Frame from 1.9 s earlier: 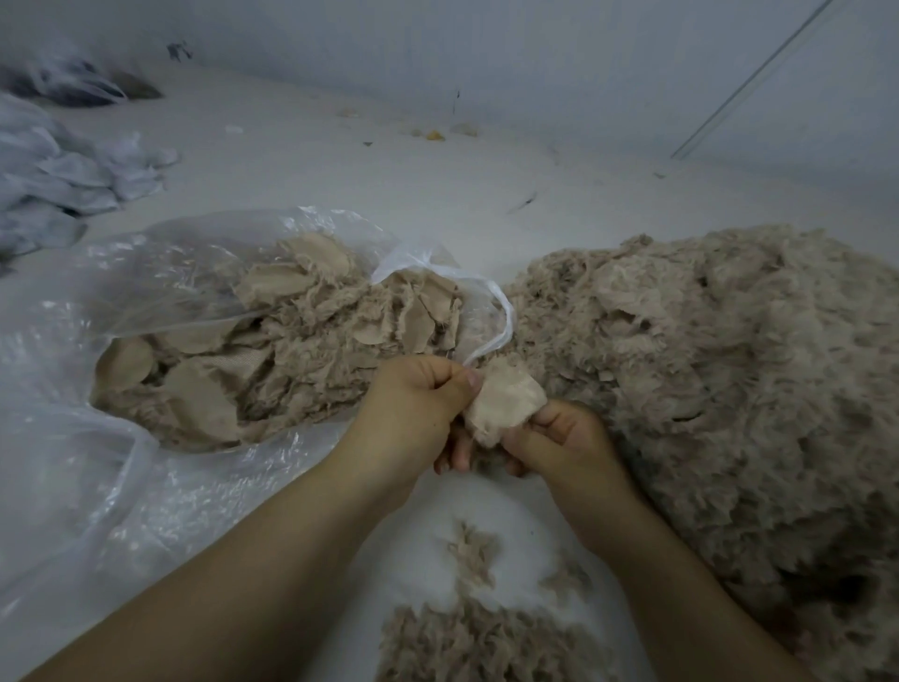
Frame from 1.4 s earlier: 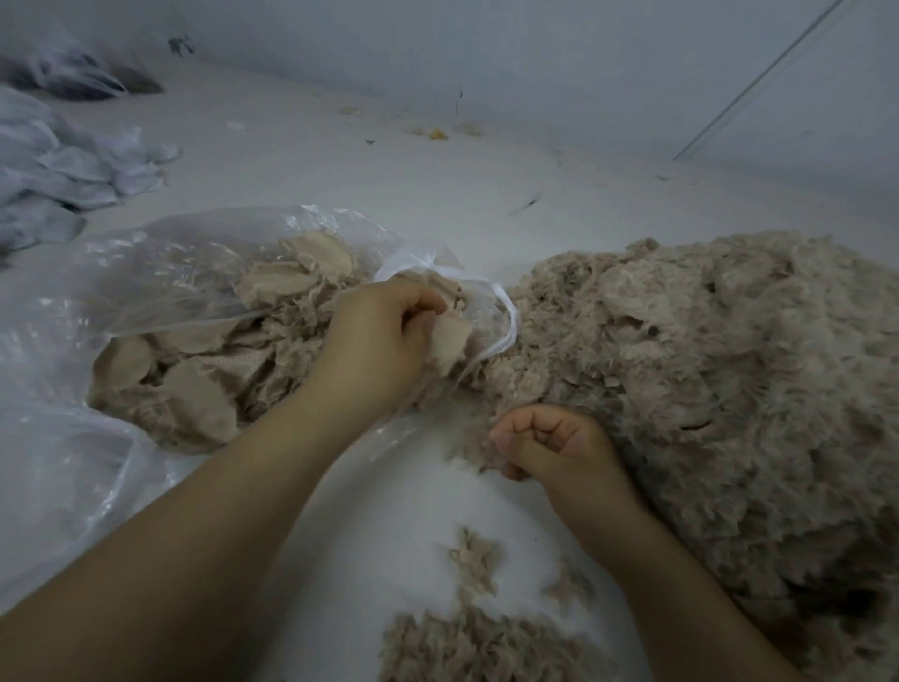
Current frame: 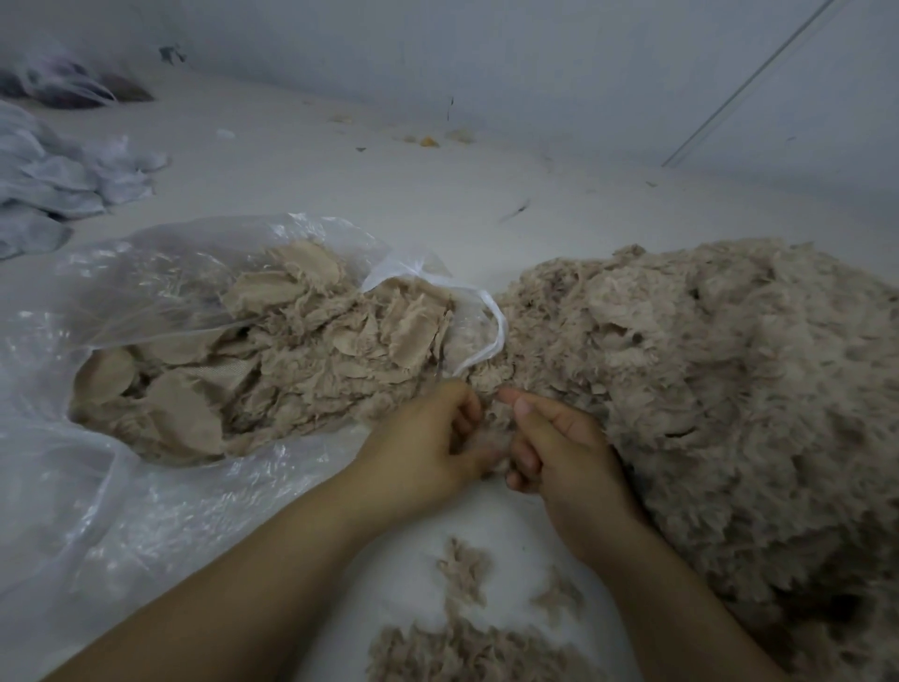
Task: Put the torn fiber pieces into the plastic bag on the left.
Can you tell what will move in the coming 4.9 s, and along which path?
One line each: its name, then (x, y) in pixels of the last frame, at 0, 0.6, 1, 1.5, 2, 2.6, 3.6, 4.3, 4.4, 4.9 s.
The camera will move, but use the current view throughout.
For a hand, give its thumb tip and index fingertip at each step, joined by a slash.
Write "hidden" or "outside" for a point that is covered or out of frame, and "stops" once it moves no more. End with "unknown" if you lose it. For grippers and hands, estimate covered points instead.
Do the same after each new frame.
beige fuzzy fiber piece: (489, 426) (498, 423) (485, 412) (473, 425) (474, 448) (490, 418) (443, 376) (423, 359) (408, 333) (426, 317)
left hand: (493, 444)/(478, 427) (469, 398)/(475, 413) (471, 422)/(473, 383) (443, 407)/(469, 391) (449, 413)/(476, 395) (510, 496)/(458, 513) (425, 368)/(432, 383) (408, 346)/(398, 359) (384, 324)/(385, 327) (420, 369)/(412, 365)
right hand: (512, 400)/(494, 386) (506, 408)/(482, 401) (488, 414)/(480, 439) (513, 425)/(484, 428) (482, 433)/(475, 452) (504, 410)/(490, 428) (501, 413)/(495, 452) (479, 444)/(476, 444) (483, 448)/(473, 436) (532, 393)/(526, 434)

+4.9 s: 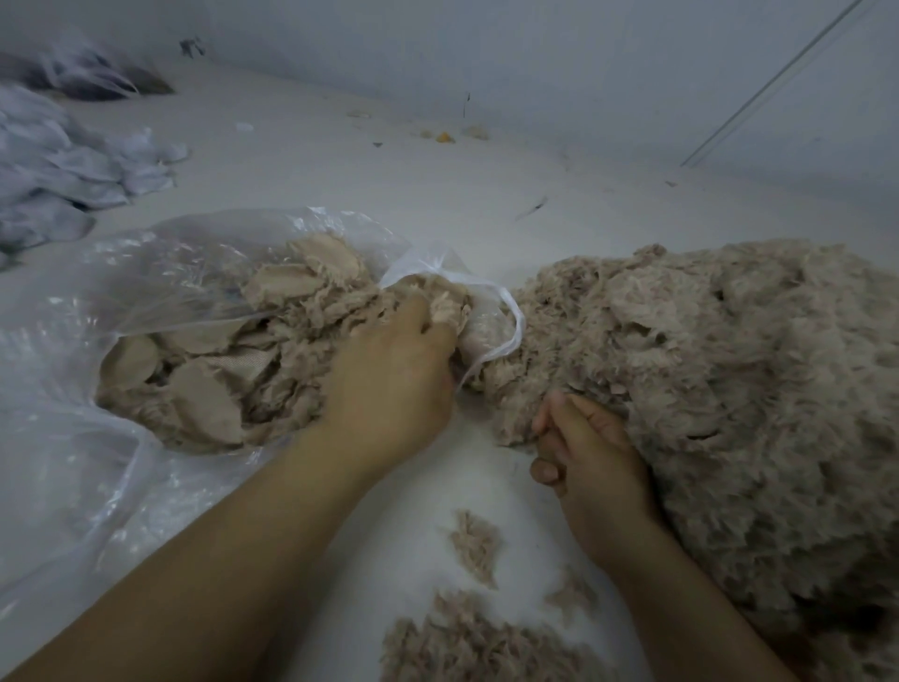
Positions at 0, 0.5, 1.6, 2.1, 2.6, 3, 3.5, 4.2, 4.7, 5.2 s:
beige fuzzy fiber piece: (445, 312) (446, 332) stops
beige fuzzy fiber piece: (520, 411) (528, 424) (501, 406) (511, 431) (510, 428) (518, 452) (518, 444) (509, 446) (527, 427) (451, 381)
left hand: (437, 364)/(429, 360) (518, 432)/(520, 451) (468, 436)/(476, 431) (505, 416)/(493, 383) (495, 397)/(486, 428) (503, 411)/(495, 422) (464, 381)/(465, 404) (470, 385)/(471, 422) (509, 446)/(480, 460) (419, 359)/(454, 354)
right hand: (549, 392)/(543, 432) (549, 387)/(510, 381) (508, 411)/(499, 428) (519, 408)/(497, 451) (502, 419)/(491, 439) (510, 405)/(483, 426) (523, 412)/(488, 430) (523, 408)/(489, 428) (541, 396)/(504, 410) (526, 409)/(508, 427)

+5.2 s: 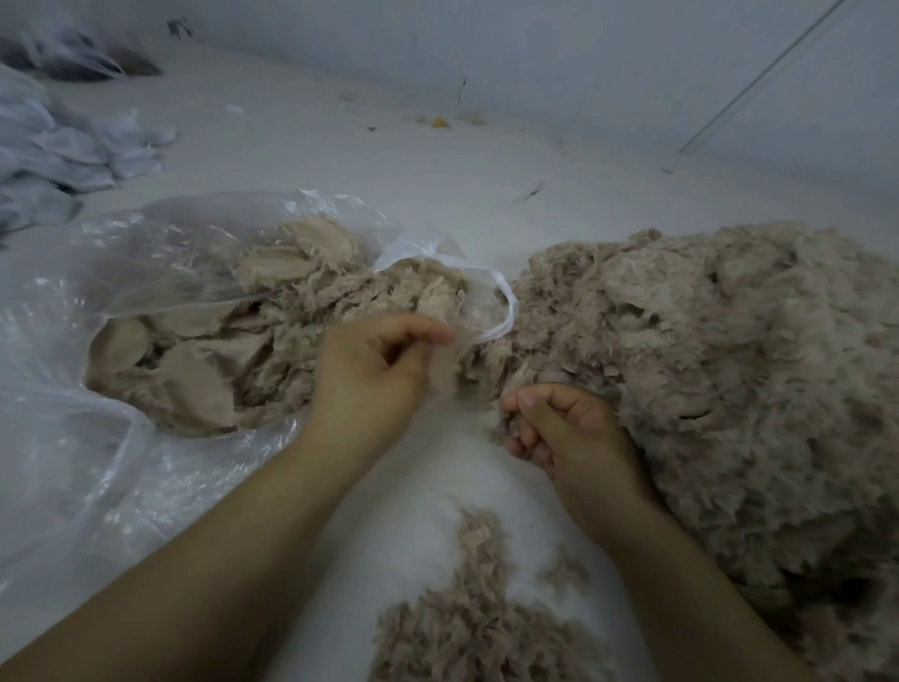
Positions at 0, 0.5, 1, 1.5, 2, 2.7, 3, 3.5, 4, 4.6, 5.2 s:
beige fuzzy fiber piece: (445, 363) (415, 345) (385, 327) stops
beige fuzzy fiber piece: (517, 401) (513, 407) (539, 389) (536, 425) (513, 399) (482, 391) (479, 385) (469, 376) (523, 413) (504, 396) (513, 393)
left hand: (413, 342)/(448, 335) (419, 333)/(409, 361) (519, 402)/(519, 411) (509, 439)/(511, 482) (497, 397)/(502, 439) (461, 364)/(458, 404) (462, 357)/(466, 394) (463, 347)/(454, 390) (493, 412)/(521, 389) (471, 371)/(472, 392) (501, 434)/(513, 436)
right hand: (520, 392)/(501, 409) (538, 391)/(516, 392) (536, 388)/(517, 354) (531, 389)/(503, 388) (517, 396)/(495, 393) (512, 389)/(513, 400) (505, 410)/(498, 393) (512, 391)/(516, 428) (523, 375)/(506, 413) (529, 380)/(518, 408) (530, 380)/(517, 406)

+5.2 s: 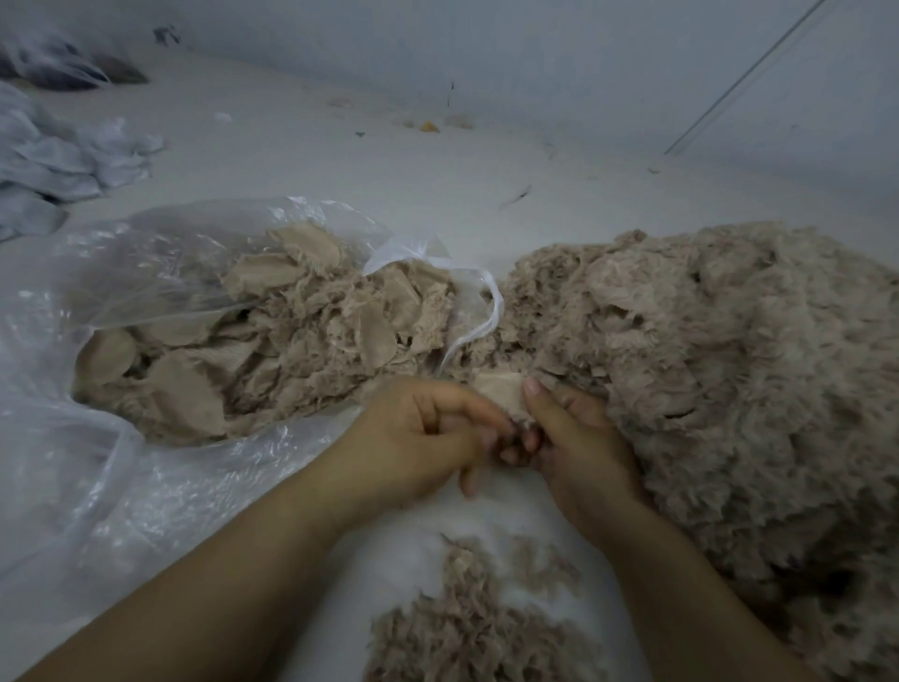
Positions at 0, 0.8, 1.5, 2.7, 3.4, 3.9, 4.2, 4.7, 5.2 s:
beige fuzzy fiber piece: (501, 395) (417, 353) (353, 321) (353, 321) (353, 321) (353, 321) (353, 321) (353, 321) hidden
beige fuzzy fiber piece: (474, 441) (474, 441) (480, 420) (489, 411) (484, 409) (494, 413) (489, 408) (494, 410) hidden
left hand: (491, 436)/(502, 438) (368, 337)/(397, 323) (504, 427)/(483, 407) (480, 377)/(462, 418) (513, 420)/(487, 420) (475, 364)/(487, 422) (479, 362)/(471, 430) (476, 393)/(486, 381) (354, 367)/(354, 364)
right hand: (520, 382)/(507, 408) (535, 373)/(489, 411) (533, 375)/(487, 396) (492, 396)/(482, 403) (502, 400)/(504, 430) (486, 403)/(474, 411) (498, 396)/(480, 407) (501, 387)/(489, 424) (512, 391)/(487, 384)

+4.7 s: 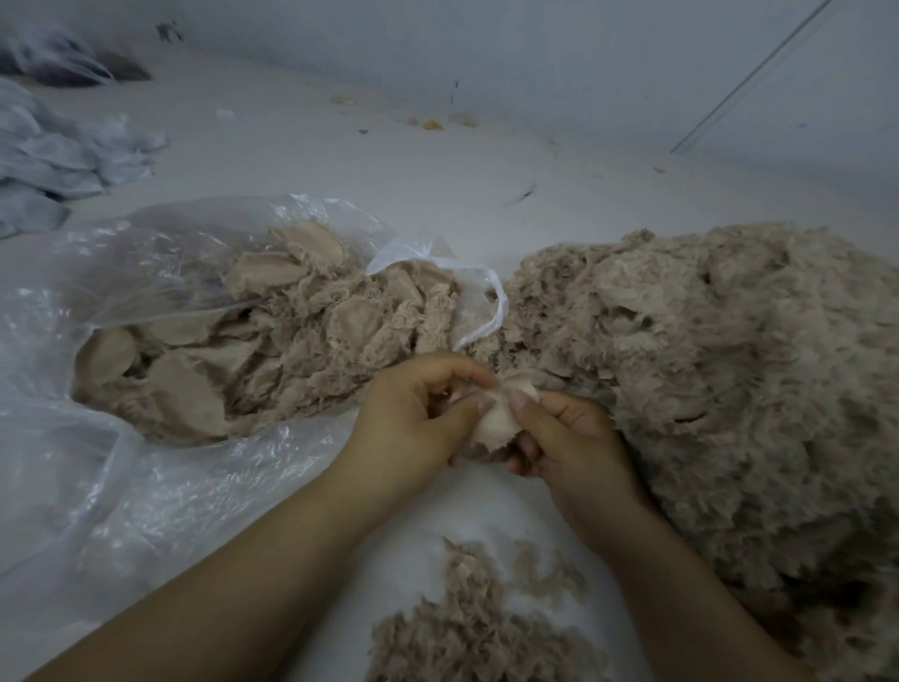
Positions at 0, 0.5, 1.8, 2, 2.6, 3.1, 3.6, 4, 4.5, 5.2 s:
beige fuzzy fiber piece: (499, 413) hidden (387, 335) (387, 335) (387, 335) (387, 335) (387, 335) (387, 335) (387, 335) hidden
beige fuzzy fiber piece: hidden (491, 421) (498, 404) (491, 402) (487, 410) (487, 408) (494, 422) (506, 421) (500, 398) (415, 341)
left hand: (480, 396)/(491, 384) (356, 368)/(357, 365) (489, 378)/(483, 413) (470, 367)/(461, 403) (471, 368)/(478, 411) (464, 363)/(463, 427) (463, 372)/(466, 393) (478, 383)/(465, 419) (471, 391)/(498, 394) (352, 352)/(359, 338)
right hand: (506, 389)/(493, 427) (516, 393)/(491, 386) (515, 383)/(487, 443) (512, 380)/(501, 438) (491, 409)/(475, 407) (509, 378)/(500, 432) (502, 402)/(489, 425) (556, 369)/(499, 406) (515, 384)/(488, 418) (527, 382)/(499, 417)

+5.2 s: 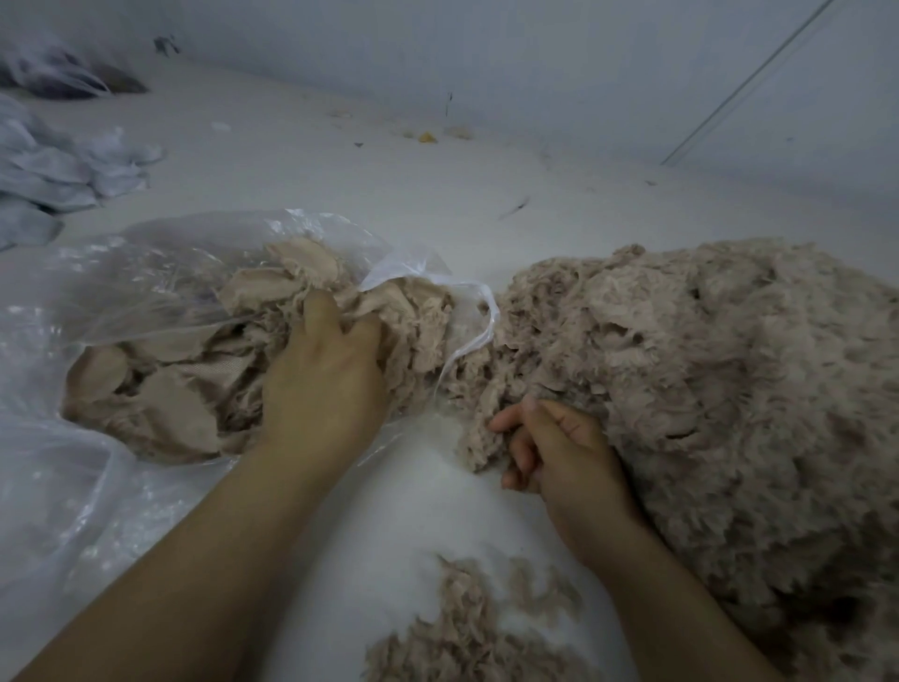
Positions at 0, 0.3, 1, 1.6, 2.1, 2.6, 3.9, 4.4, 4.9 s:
beige fuzzy fiber piece: (409, 356) (378, 334) stops
beige fuzzy fiber piece: (483, 437) (484, 428) (486, 407) (483, 429) (477, 415) (465, 433) (459, 453) (466, 444) (466, 438)
left hand: (346, 367)/(353, 353) (500, 426)/(475, 425) (461, 377)/(458, 406) (483, 421)/(471, 437) (465, 391)/(456, 413) (459, 390)/(449, 417) (471, 392)/(478, 418) (475, 415)/(471, 431) (484, 407)/(479, 415)
right hand: (521, 397)/(493, 432) (515, 400)/(489, 421) (508, 397)/(483, 429) (497, 406)/(498, 445) (495, 419)/(490, 423) (485, 425)/(481, 448) (475, 428)/(473, 445) (473, 427)/(473, 439) (484, 420)/(471, 451)

